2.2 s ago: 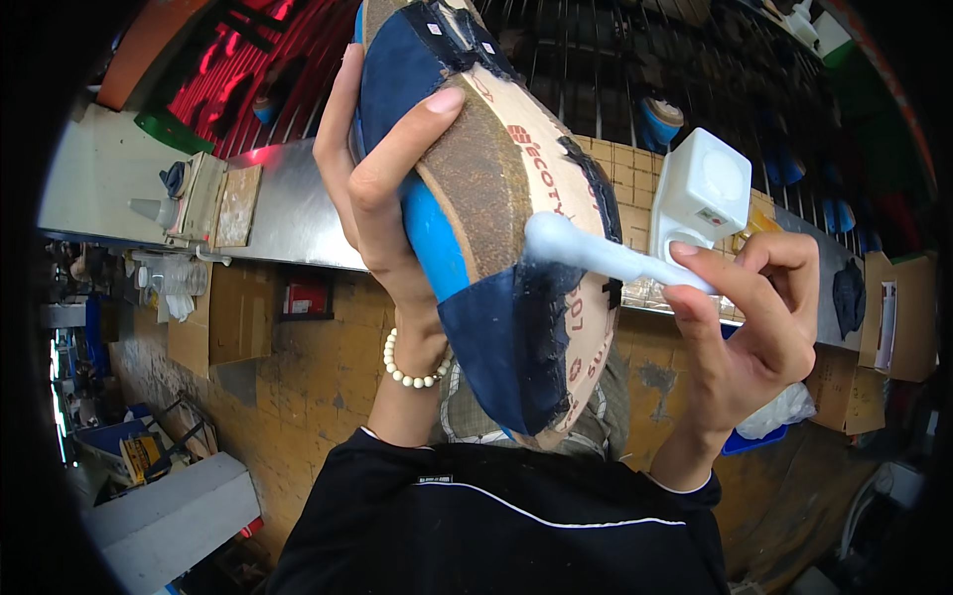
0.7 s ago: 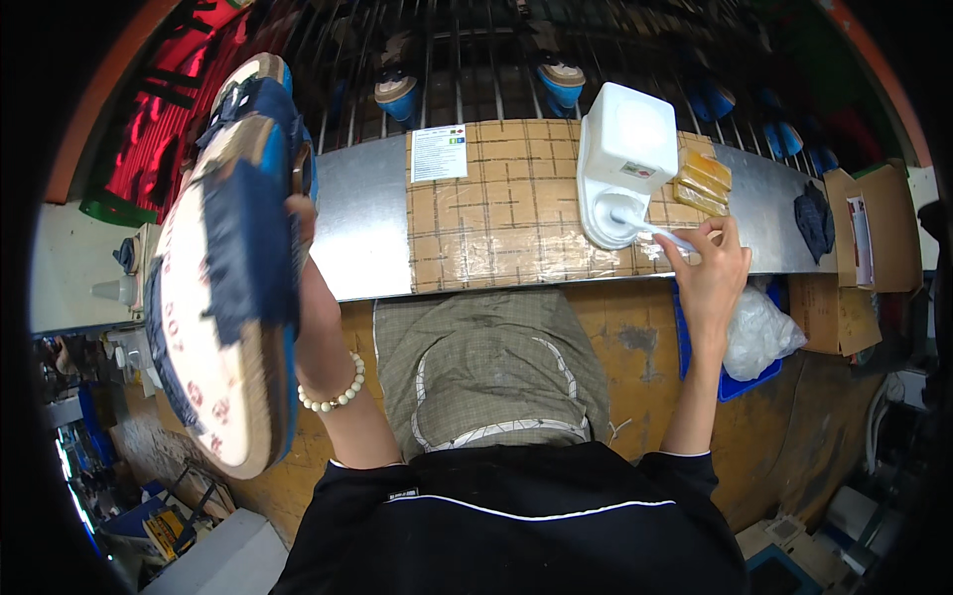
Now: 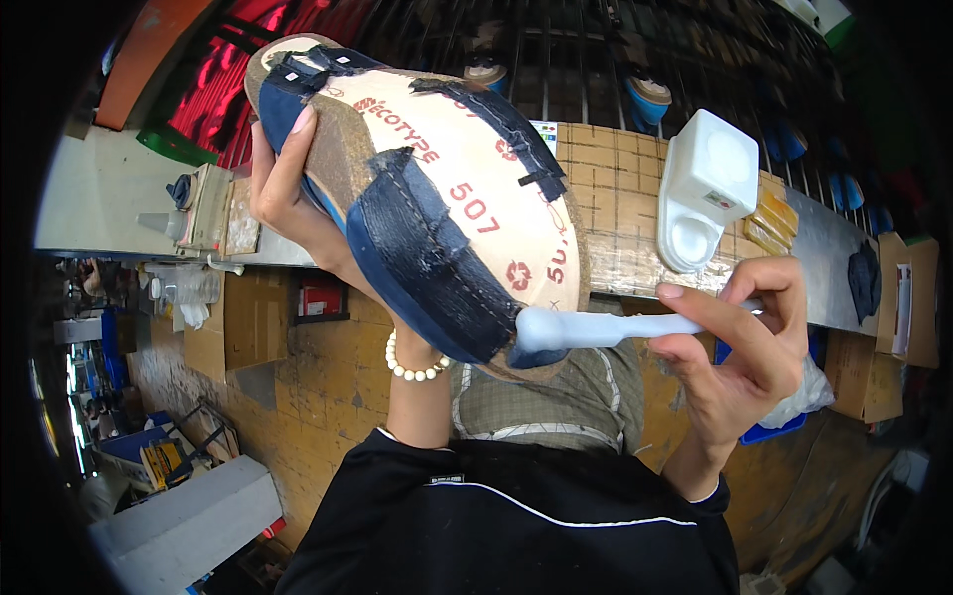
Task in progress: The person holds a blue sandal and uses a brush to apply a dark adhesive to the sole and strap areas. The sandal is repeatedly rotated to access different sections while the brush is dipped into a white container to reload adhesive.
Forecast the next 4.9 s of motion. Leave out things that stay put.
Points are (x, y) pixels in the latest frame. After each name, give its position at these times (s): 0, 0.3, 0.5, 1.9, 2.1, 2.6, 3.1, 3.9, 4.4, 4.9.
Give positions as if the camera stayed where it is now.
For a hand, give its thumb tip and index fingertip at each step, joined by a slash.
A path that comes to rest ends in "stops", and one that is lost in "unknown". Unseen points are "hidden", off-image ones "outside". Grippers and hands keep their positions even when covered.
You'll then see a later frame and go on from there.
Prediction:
white brush with black bristles: (618, 327) (620, 377) (600, 373) (640, 362) (610, 296) (616, 134) (751, 187) (827, 227) (830, 273) (836, 329)
navy strap sandal on blue last: (424, 201) (408, 202) (414, 205) (474, 246) (499, 235) (515, 245) (335, 183) (333, 88) (328, 78) (328, 78)
left hand: (451, 160)/(321, 127) (410, 155)/(279, 142) (416, 158)/(295, 144) (547, 185)/(450, 97) (553, 188)/(453, 111) (549, 208)/(484, 174) (301, 196)/(363, 123) (310, 93)/(318, 91) unknown
right hand: (624, 365)/(677, 286) (617, 374)/(672, 293) (604, 376)/(649, 297) (638, 367)/(672, 296) (626, 323)/(674, 258) (649, 165)/(676, 137) (752, 213)/(754, 214) (818, 237)/(794, 234) (818, 296)/(791, 286) (828, 338)/(816, 311)

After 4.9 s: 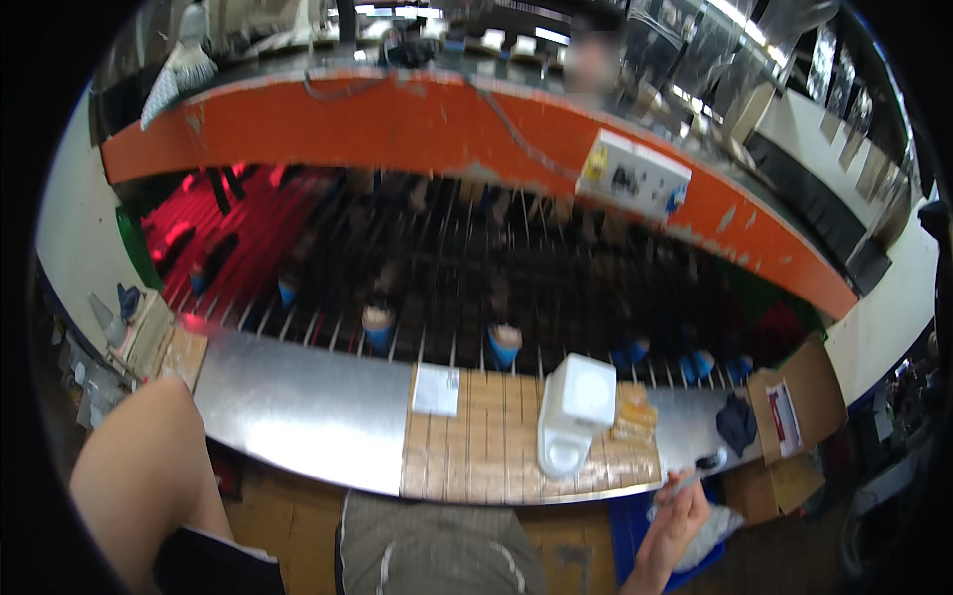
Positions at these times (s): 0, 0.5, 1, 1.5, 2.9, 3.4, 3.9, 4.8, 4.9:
white brush with black bristles: (691, 479) (692, 454) (661, 452) (591, 466) (613, 456) (538, 475) (557, 437) (585, 480) (583, 484)
navy strap sandal on blue last: (380, 309) (380, 309) (358, 310) (298, 394) (389, 460) (473, 465) (490, 478) (512, 490) (511, 490)
left hand: (483, 524)/(560, 409) (408, 310)/(403, 265) (358, 291)/(360, 288) (299, 400)/(331, 355) (316, 436)/(372, 415) (449, 514)/(466, 452) (473, 592)/(488, 454) (488, 590)/(484, 459) (488, 594)/(488, 461)
right hand: (684, 487)/(673, 475) (680, 471)/(662, 472) (662, 468)/(658, 460) (599, 477)/(606, 471) (620, 462)/(615, 460) (532, 498)/(564, 448) (554, 469)/(594, 426) (572, 492)/(601, 437) (572, 494)/(599, 437)

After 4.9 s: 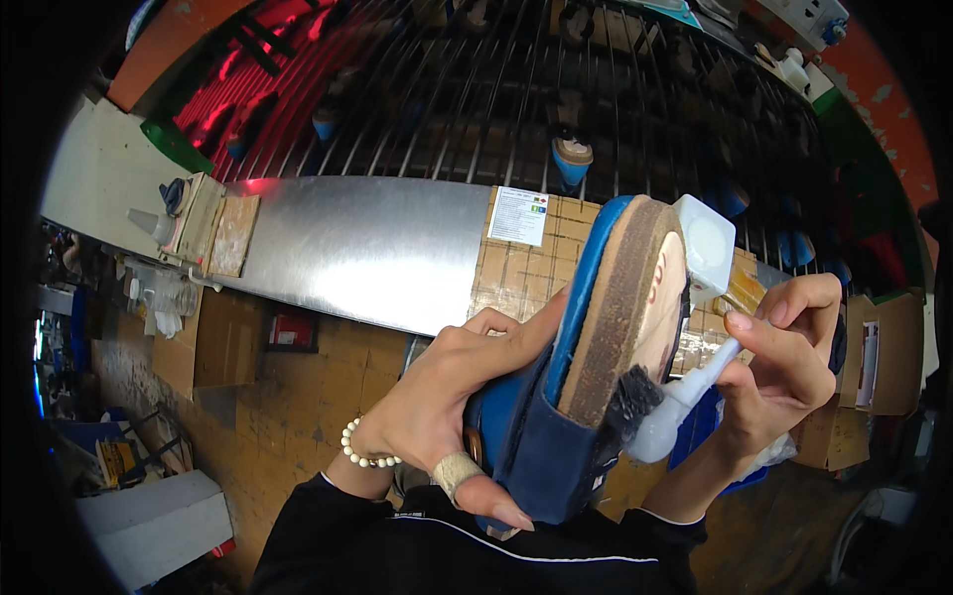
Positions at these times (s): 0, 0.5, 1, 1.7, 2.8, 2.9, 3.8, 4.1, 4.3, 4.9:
white brush with black bristles: (692, 385) (697, 412) (693, 403) (712, 404) (697, 463) (697, 467) (691, 385) (668, 414) (664, 428) (648, 463)
navy strap sandal on blue last: (588, 361) (592, 374) (587, 373) (596, 380) (621, 388) (621, 390) (576, 361) (572, 361) (567, 359) (548, 363)
left hand: (514, 545)/(564, 317) (519, 550)/(586, 314) (521, 542)/(585, 302) (545, 542)/(589, 313) (569, 472)/(596, 330) (568, 471)/(595, 331) (506, 389)/(571, 288) (501, 373)/(564, 289) (492, 361)/(564, 285) (500, 281)/(589, 233)
right hand: (672, 397)/(729, 316) (684, 400)/(744, 326) (672, 399)/(729, 319) (688, 399)/(746, 319) (694, 437)/(742, 381) (694, 438)/(742, 379) (686, 400)/(731, 319) (671, 416)/(713, 344) (668, 432)/(705, 359) (647, 461)/(679, 403)

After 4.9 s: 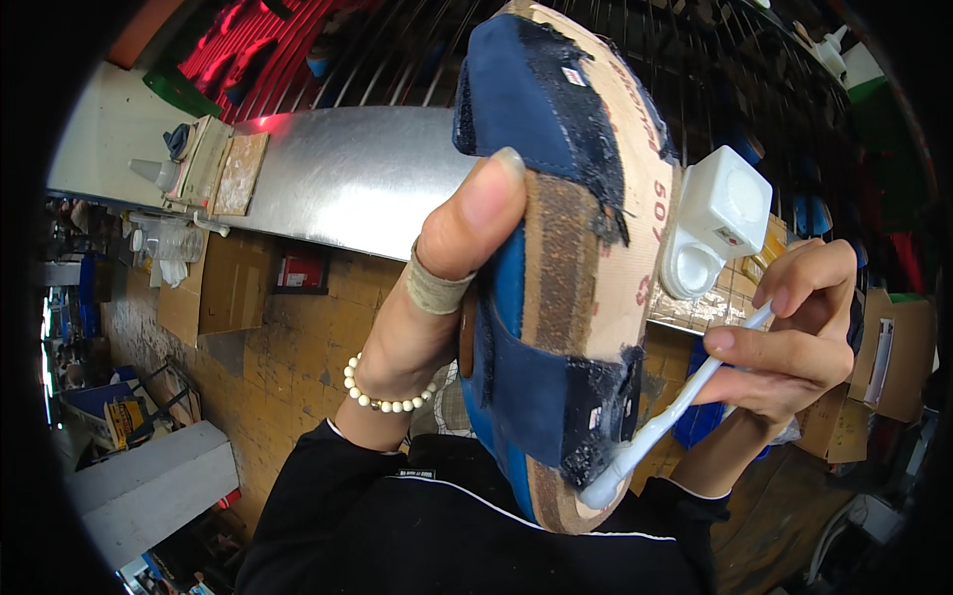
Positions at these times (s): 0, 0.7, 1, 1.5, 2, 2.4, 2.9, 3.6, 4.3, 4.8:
white brush with black bristles: (673, 412) (717, 293) (721, 294) (684, 334) (627, 361) (641, 363) (612, 378) (623, 389) (723, 298) (708, 303)
navy strap sandal on blue last: (569, 268) (303, 141) (342, 97) (407, 155) (382, 157) (384, 170) (427, 190) (458, 219) (330, 95) (246, 111)
left hand: (515, 137)/(619, 136) (357, 108)/(426, 84) (404, 64)/(456, 52) (245, 181)/(339, 91) (210, 210)/(262, 112) (263, 236)/(235, 144) (279, 138)/(357, 80) (332, 132)/(420, 89) (166, 202)/(206, 104) (206, 198)/(249, 38)
right hand: (670, 411)/(715, 342) (713, 302)/(728, 299) (716, 308)/(732, 308) (683, 359)/(725, 312) (622, 380)/(697, 305) (614, 378)/(674, 314) (610, 395)/(663, 327) (609, 380)/(644, 306) (727, 310)/(746, 308) (716, 311)/(726, 316)

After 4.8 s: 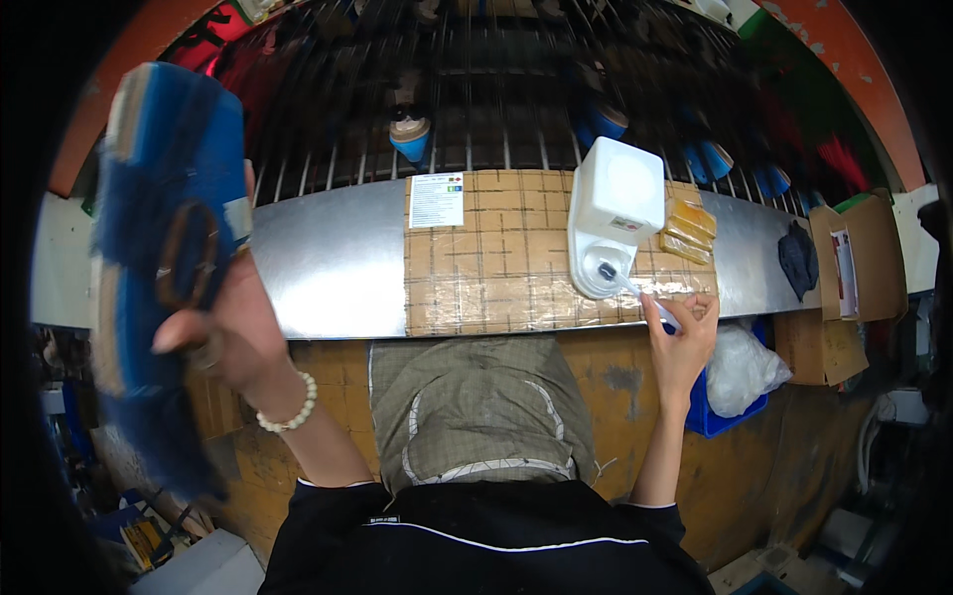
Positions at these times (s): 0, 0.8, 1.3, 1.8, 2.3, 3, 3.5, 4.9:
white brush with black bristles: (640, 295) (563, 238) (653, 241) (626, 350) (586, 338) (591, 344) (569, 402) (555, 355)
navy strap sandal on blue last: (167, 268) (405, 274) (443, 294) (450, 301) (381, 273) (395, 280) (387, 289) (385, 278)
left hand: (159, 349)/(152, 197) (392, 271)/(344, 228) (424, 296)/(382, 247) (439, 285)/(389, 232) (383, 241)/(311, 204) (401, 222)/(313, 180) (397, 206)/(291, 189) (452, 219)/(329, 137)
right hand: (649, 300)/(662, 300) (562, 300)/(640, 207) (626, 280)/(711, 170) (601, 359)/(655, 233) (570, 365)/(623, 259) (567, 366)/(609, 265) (552, 414)/(592, 312) (538, 379)/(578, 280)

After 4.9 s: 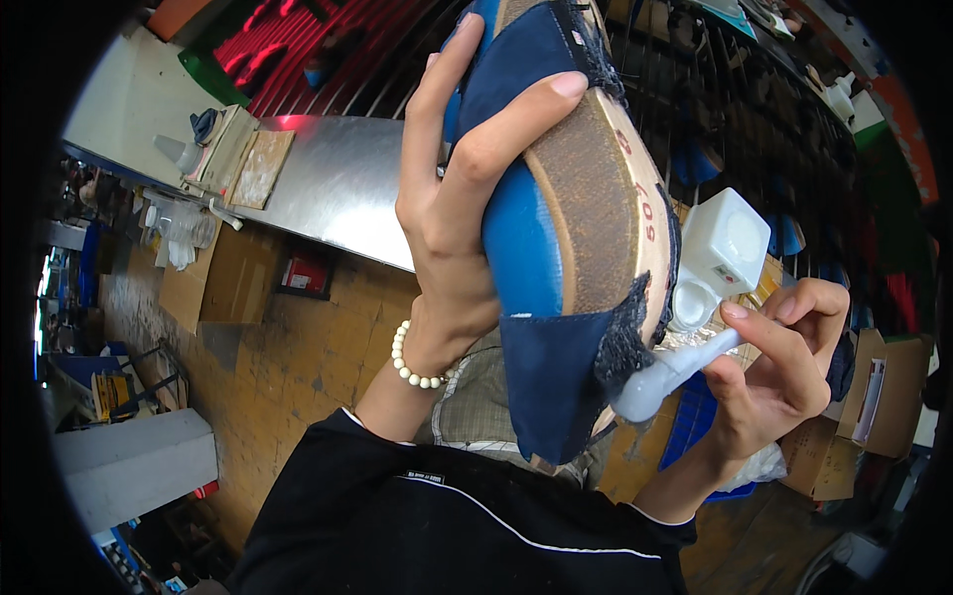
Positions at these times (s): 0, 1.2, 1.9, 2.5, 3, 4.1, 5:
white brush with black bristles: (685, 361) (657, 363) (633, 389) (628, 400) (670, 259) (738, 159) (774, 259)
navy strap sandal on blue last: (573, 231) (493, 186) (498, 211) (511, 235) (557, 248) (584, 250) (397, 104)
left hand: (644, 205)/(596, 76) (532, 144)/(399, 54) (526, 164)/(428, 84) (555, 138)/(482, 59) (590, 204)/(529, 112) (613, 253)/(602, 163) (379, 104)/(419, 106)
right hand: (656, 379)/(729, 304) (626, 392)/(697, 338) (601, 400)/(662, 343) (618, 398)/(669, 343) (663, 321)/(714, 280) (717, 242)/(655, 204) (780, 268)/(750, 273)

